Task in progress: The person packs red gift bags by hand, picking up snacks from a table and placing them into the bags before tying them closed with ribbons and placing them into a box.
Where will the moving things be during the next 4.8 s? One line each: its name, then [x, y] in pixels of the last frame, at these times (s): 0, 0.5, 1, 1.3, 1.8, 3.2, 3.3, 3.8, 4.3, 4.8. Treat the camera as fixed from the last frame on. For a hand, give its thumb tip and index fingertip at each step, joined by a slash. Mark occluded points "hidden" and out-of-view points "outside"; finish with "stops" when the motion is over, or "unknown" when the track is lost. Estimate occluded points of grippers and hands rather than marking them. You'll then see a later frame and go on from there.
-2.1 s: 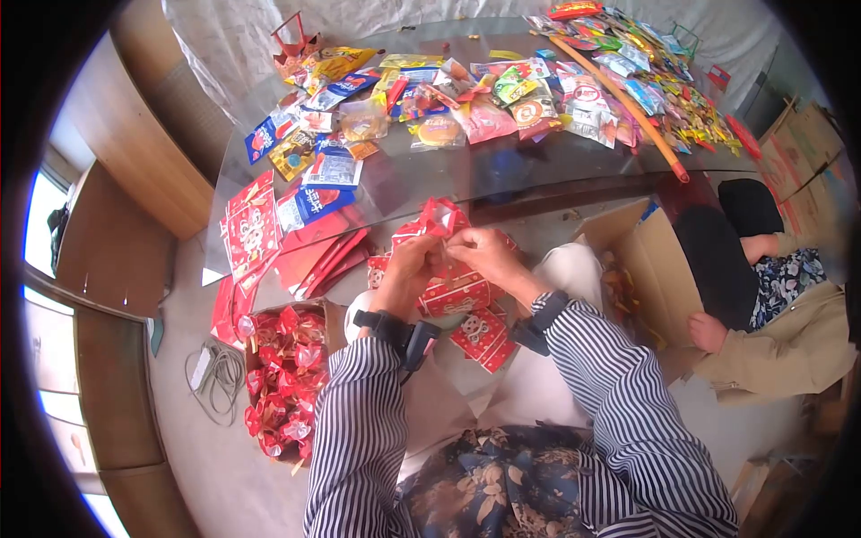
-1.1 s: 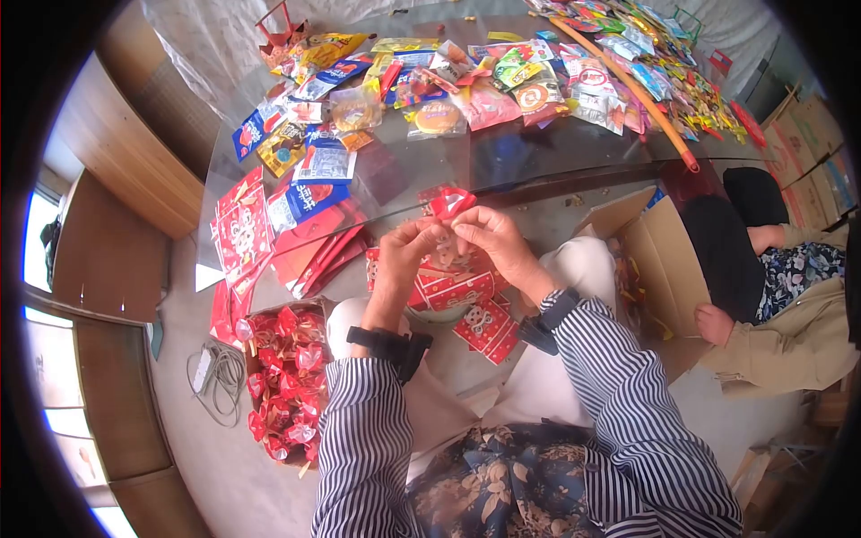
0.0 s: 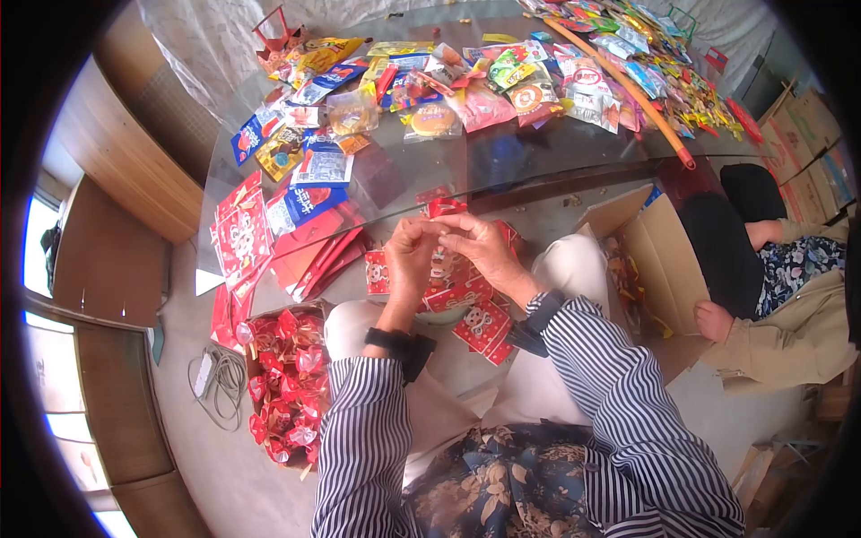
left hand: [434, 233]/[442, 227] [437, 238]/[445, 228] [435, 240]/[441, 228] [430, 238]/[433, 231] [437, 238]/[432, 230] [444, 260]/[450, 251] [445, 261]/[452, 252] [446, 258]/[444, 248] [449, 250]/[446, 242] [427, 237]/[434, 244]
right hand: [442, 238]/[434, 222] [441, 234]/[437, 225] [442, 235]/[438, 227] [441, 237]/[436, 228] [442, 234]/[437, 235] [459, 237]/[458, 237] [458, 238]/[458, 238] [455, 249]/[458, 244] [458, 243]/[464, 240] [444, 244]/[447, 244]

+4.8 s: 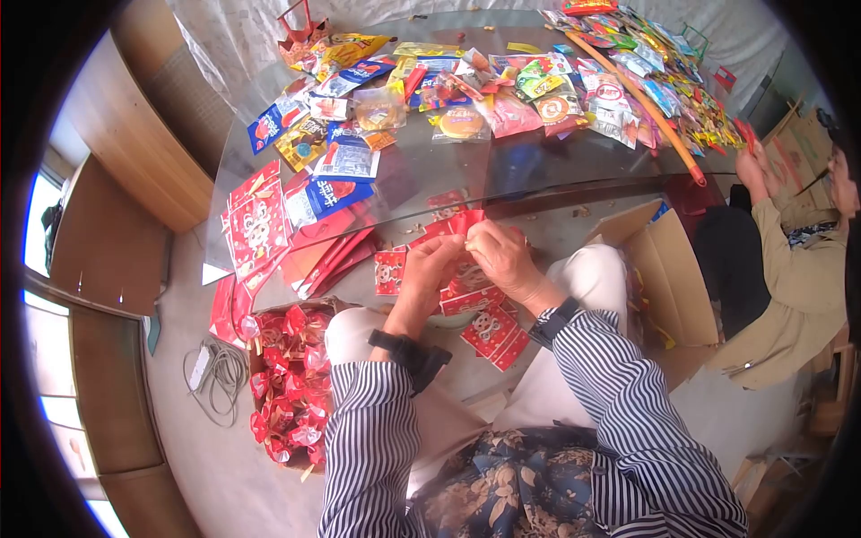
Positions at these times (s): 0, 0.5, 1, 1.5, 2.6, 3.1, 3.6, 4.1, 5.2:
left hand: [456, 237]/[461, 245] [438, 234]/[438, 237] [427, 237]/[428, 240] [429, 239]/[432, 241] [435, 242]/[438, 247] [445, 246]/[445, 250] [446, 249]/[448, 252] [446, 250]/[447, 252] [434, 256]/[435, 258]
right hand: [473, 245]/[478, 245] [479, 249]/[477, 244] [495, 234]/[498, 233] [473, 262]/[476, 271] [486, 245]/[488, 248] [482, 256]/[484, 254] [478, 250]/[481, 242] [470, 250]/[475, 245] [465, 258]/[469, 259]

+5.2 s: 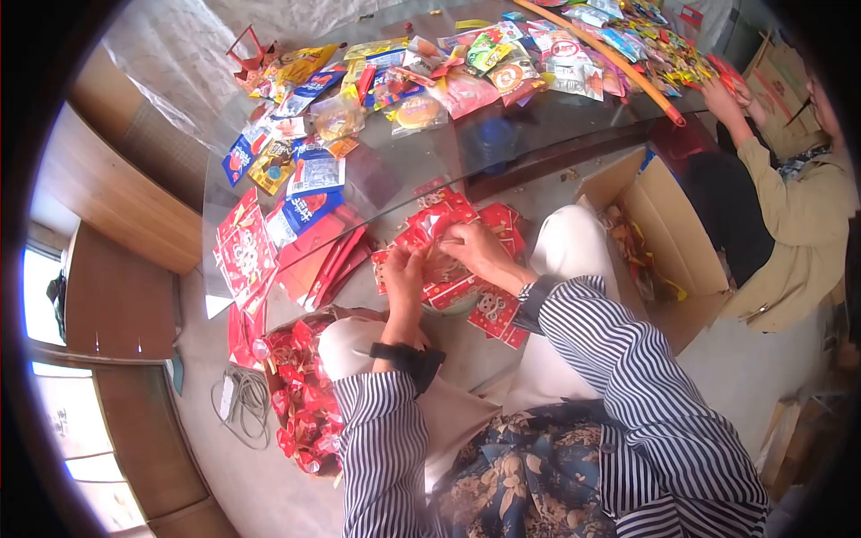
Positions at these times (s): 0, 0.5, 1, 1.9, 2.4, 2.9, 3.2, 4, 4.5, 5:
filled red gift bag with gold ribbon: [439, 253] [443, 248] [445, 253] [441, 253] [440, 255] [441, 257] [442, 255] [449, 265] [439, 262] [235, 404]
left hand: [415, 249]/[416, 250] [408, 248]/[411, 249] [428, 245]/[426, 245] [430, 252]/[428, 252] [426, 242]/[429, 251] [415, 242]/[423, 247] [406, 242]/[415, 250] [432, 260]/[424, 253] [406, 263]/[400, 263] [215, 441]/[211, 435]
right hand: [444, 245]/[450, 245] [463, 235]/[463, 238] [452, 241]/[456, 240] [475, 273]/[483, 267] [450, 242]/[460, 237] [457, 243]/[463, 238] [458, 242]/[465, 239] [463, 247]/[470, 245] [467, 213]/[466, 223] [451, 231]/[454, 241]

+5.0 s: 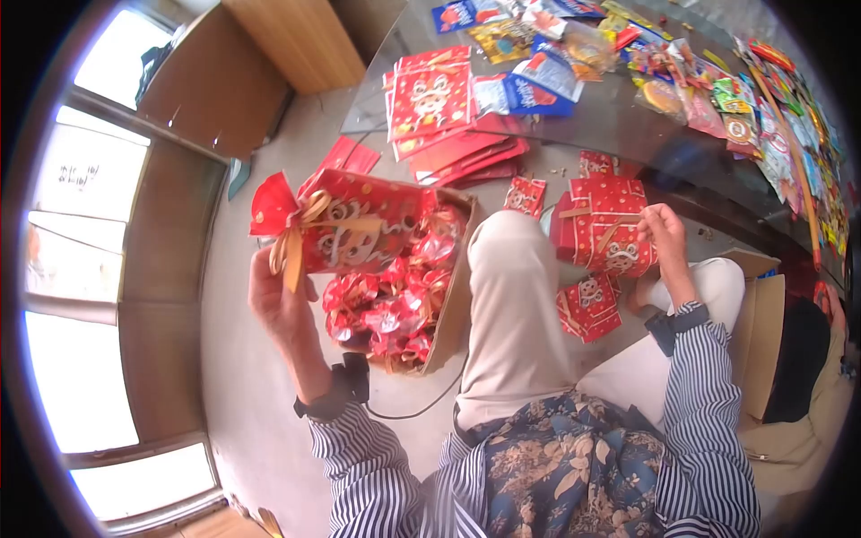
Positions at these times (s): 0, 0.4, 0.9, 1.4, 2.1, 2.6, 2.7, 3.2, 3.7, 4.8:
filled red gift bag with gold ribbon: [352, 223] [313, 256] [379, 221] [398, 207] hidden hidden hidden hidden hidden hidden
flat red gift bag with cartoon print: [589, 305] [589, 305] [589, 305] [589, 305] [589, 305] [589, 305] [589, 305] [596, 319] [589, 321] [618, 234]
left hand: [295, 252]/[291, 242] [284, 280]/[288, 280] [358, 230]/[354, 231] [392, 215]/[387, 212] [521, 129]/[524, 121] [596, 131]/[596, 130] [598, 130]/[598, 131] [617, 138]/[605, 140] [605, 149]/[607, 142] [579, 137]/[580, 136]
right hand: [648, 208]/[643, 217] [632, 220]/[629, 227] [645, 227]/[641, 235] [644, 232]/[639, 238] [616, 289]/[618, 291] [579, 307]/[576, 303] [571, 301]/[567, 295] [574, 303]/[571, 308] [569, 321]/[569, 321] [644, 203]/[648, 199]

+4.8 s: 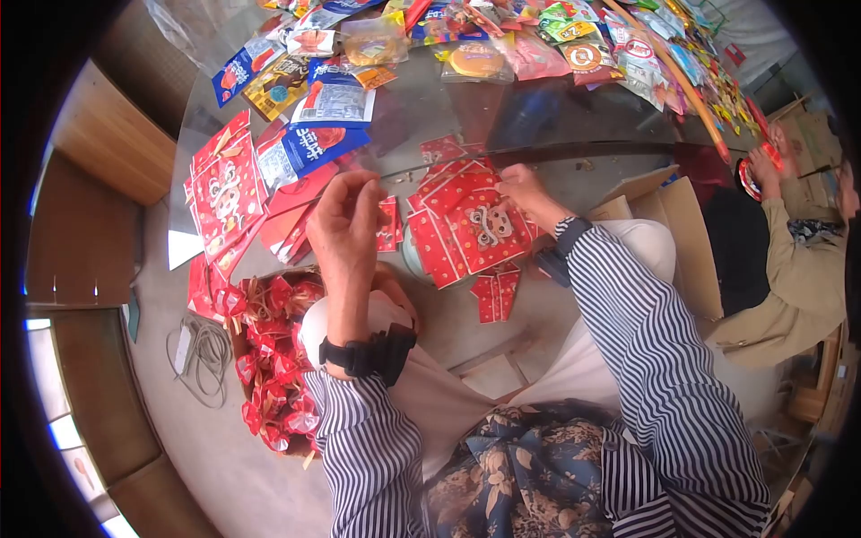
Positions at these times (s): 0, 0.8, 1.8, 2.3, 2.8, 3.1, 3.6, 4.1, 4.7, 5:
red gift bag with lion dance print: [495, 293] [495, 293] [500, 315] [480, 272] [481, 216] [507, 200] [516, 226] [522, 248] [548, 302] [545, 311]
left hand: [369, 183]/[373, 178] [391, 186]/[391, 183] [399, 188]/[401, 182] [385, 228]/[408, 216] [412, 225]/[420, 216] [445, 230]/[432, 218] [491, 222]/[473, 218] [492, 259]/[483, 252] [513, 307]/[518, 289] [482, 289]/[482, 253]
right hand: [497, 186]/[502, 176] [508, 307]/[510, 304] [501, 314]/[496, 311] [563, 204]/[521, 190] [547, 217]/[530, 197] [537, 224]/[530, 199] [520, 256]/[531, 250] [531, 248]/[534, 229] [525, 292]/[542, 281] [540, 331]/[550, 327]

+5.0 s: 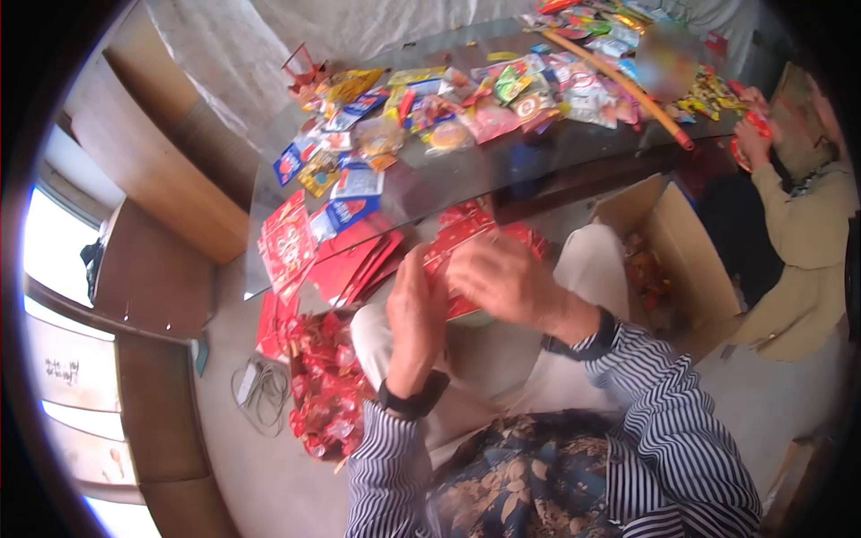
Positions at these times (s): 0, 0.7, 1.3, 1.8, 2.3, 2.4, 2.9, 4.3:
red gift bag with lion dance print: [448, 270] [446, 289] [448, 285] [452, 286] [436, 293] [442, 290] [461, 281] [444, 260]
left hand: [437, 280]/[429, 253] [427, 278]/[423, 273] [426, 282]/[422, 278] [437, 283]/[433, 284] [412, 280]/[409, 286] [407, 281]/[403, 288] [396, 262]/[394, 273] [403, 253]/[402, 265]
right hand: [457, 291]/[456, 283] [465, 317]/[463, 301] [473, 309]/[474, 302] [461, 299]/[458, 289] [453, 304]/[438, 297] [464, 291]/[448, 284] [473, 246]/[484, 247] [447, 237]/[450, 241]

